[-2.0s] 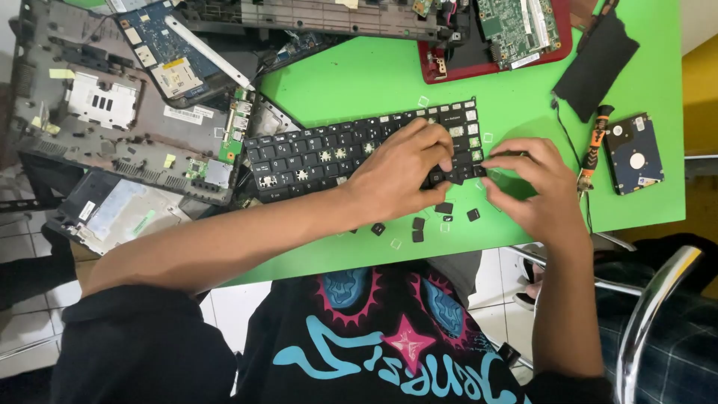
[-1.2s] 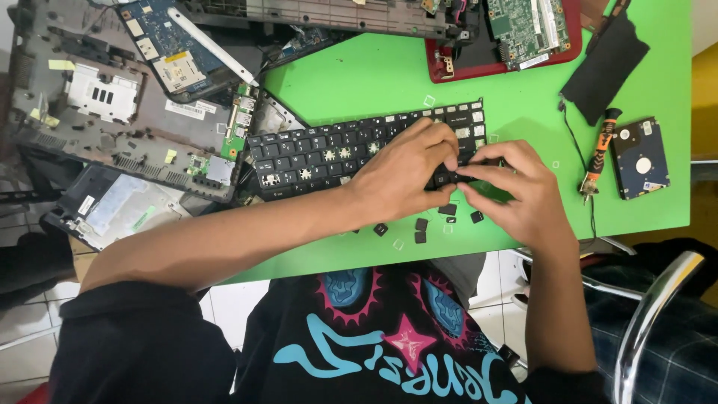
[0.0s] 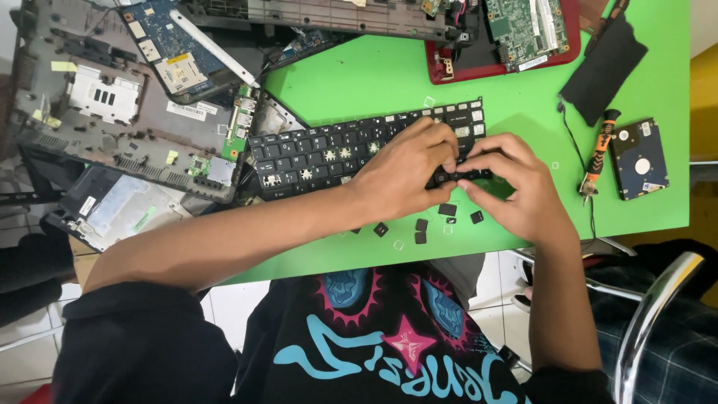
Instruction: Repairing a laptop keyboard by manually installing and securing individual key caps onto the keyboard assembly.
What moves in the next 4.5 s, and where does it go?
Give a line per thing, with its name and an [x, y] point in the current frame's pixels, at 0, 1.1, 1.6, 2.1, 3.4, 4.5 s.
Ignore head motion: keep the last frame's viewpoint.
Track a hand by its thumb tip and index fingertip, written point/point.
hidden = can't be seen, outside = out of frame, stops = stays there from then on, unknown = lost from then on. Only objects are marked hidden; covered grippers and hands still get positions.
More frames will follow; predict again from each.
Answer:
right hand: [463, 182]/[461, 169] [464, 184]/[465, 184] [470, 189]/[472, 196] [482, 183]/[462, 180] stops

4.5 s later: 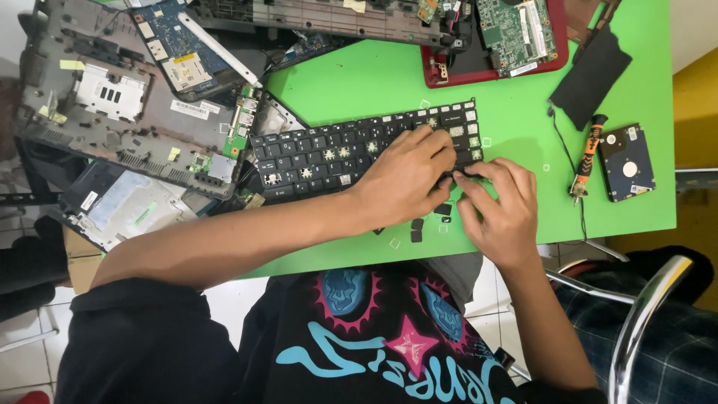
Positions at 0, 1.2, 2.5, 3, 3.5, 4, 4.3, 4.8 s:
left hand: [447, 180]/[445, 168] [444, 173]/[447, 175] [442, 167]/[440, 175] [432, 174]/[443, 175] [457, 173]/[457, 164] [458, 165]/[451, 162] [456, 167]/[448, 163] [451, 167]/[455, 168]
right hand: [475, 184]/[456, 179] [470, 185]/[461, 192] [460, 179]/[465, 165] [464, 175]/[471, 160] [469, 162]/[471, 158] stops

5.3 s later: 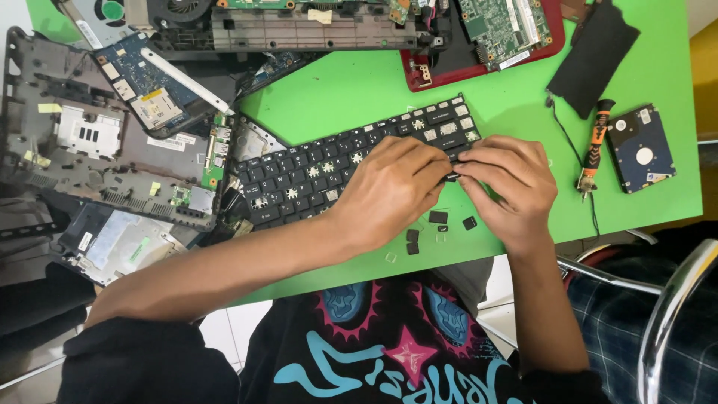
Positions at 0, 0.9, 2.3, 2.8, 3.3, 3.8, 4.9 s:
black laptop keyboard: [356, 163] [356, 163] [357, 166] [357, 167] [321, 100] stops
left hand: [442, 178]/[444, 172] [449, 177]/[442, 179] [451, 175]/[440, 190] [480, 195]/[461, 205] [437, 145]/[434, 140] [417, 145]/[434, 128] [422, 146]/[430, 133]
right hand: [456, 166]/[458, 171] [459, 166]/[458, 171] [458, 169]/[461, 189] [479, 181]/[487, 196] [444, 130]/[454, 136] [432, 130]/[440, 124] [428, 132]/[439, 125]

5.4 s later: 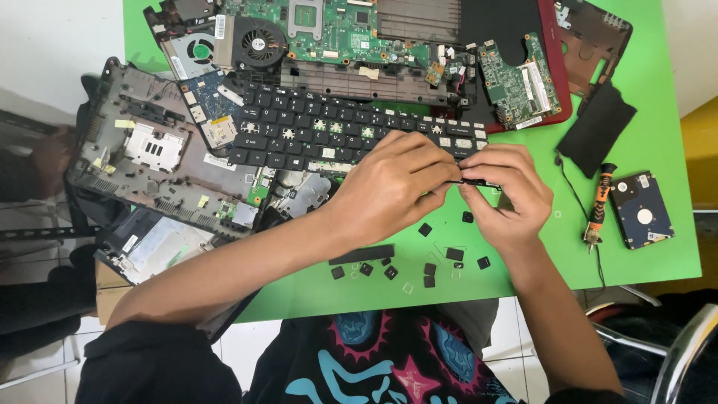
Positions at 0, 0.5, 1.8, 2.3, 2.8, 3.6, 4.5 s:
left hand: [451, 183]/[457, 176] [448, 180]/[450, 176] [448, 176]/[450, 176] [448, 175]/[450, 178] [450, 172]/[450, 174] [446, 167]/[445, 175] [455, 170]/[461, 165]
right hand: [455, 174]/[466, 174] [456, 172]/[466, 175] [456, 172]/[459, 175] [456, 173]/[459, 176] [458, 171]/[457, 180] [455, 172]/[454, 184] [489, 163]/[493, 167]

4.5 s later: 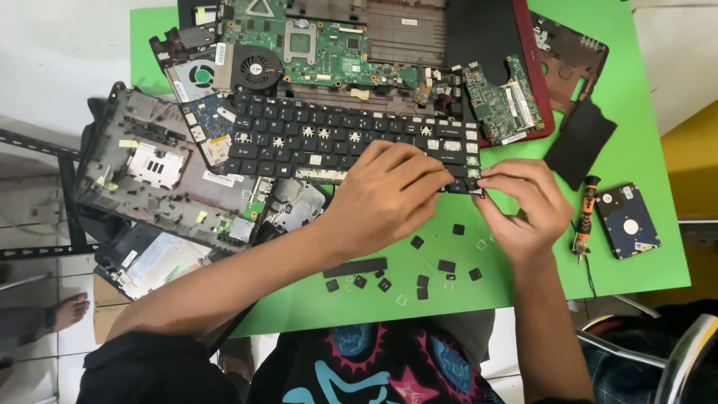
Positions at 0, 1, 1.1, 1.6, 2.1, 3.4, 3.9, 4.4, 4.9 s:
black laptop keyboard: [352, 144] [346, 141] [344, 138] [345, 134] [347, 138] [341, 135] [340, 131] [339, 135] [338, 136]
small black key cap: [476, 189] [464, 182] [466, 183] [459, 183] stops
right hand: [474, 178]/[478, 182] [461, 176]/[466, 176] [462, 174]/[465, 177] [453, 182]/[458, 176] [454, 184]/[460, 181] [463, 180]/[461, 176] [461, 185]/[458, 177] [453, 189]/[457, 178] [464, 177]/[458, 180]

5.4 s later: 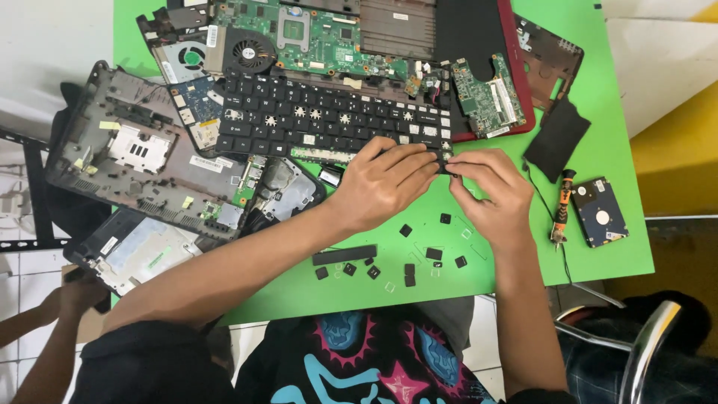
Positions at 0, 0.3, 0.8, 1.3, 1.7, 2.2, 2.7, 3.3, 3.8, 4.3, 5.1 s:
black laptop keyboard: [334, 122] [335, 122] [339, 126] [336, 123] [333, 123] [332, 120] [332, 120] [342, 117] [386, 150] [383, 167] [379, 168]
small black key cap: [447, 169] [448, 170] hidden hidden hidden hidden hidden hidden [490, 196] [471, 206] [471, 206]
left hand: [436, 169]/[436, 167] [437, 170]/[437, 168] [442, 169]/[446, 166] [443, 168]/[445, 170] [444, 159]/[446, 164] [443, 159]/[444, 161] [444, 165]/[445, 168] [433, 163]/[453, 153] [399, 196]/[400, 172] [378, 195]/[380, 186] [369, 192]/[369, 189]
right hand: [455, 165]/[448, 170] [454, 166]/[448, 169] [452, 167]/[449, 168] [452, 165]/[454, 170] [451, 164]/[453, 174] [454, 159]/[456, 167] [452, 158]/[452, 169] [470, 159]/[470, 167] [499, 188]/[500, 199] [446, 243]/[435, 240] [383, 264]/[385, 256]

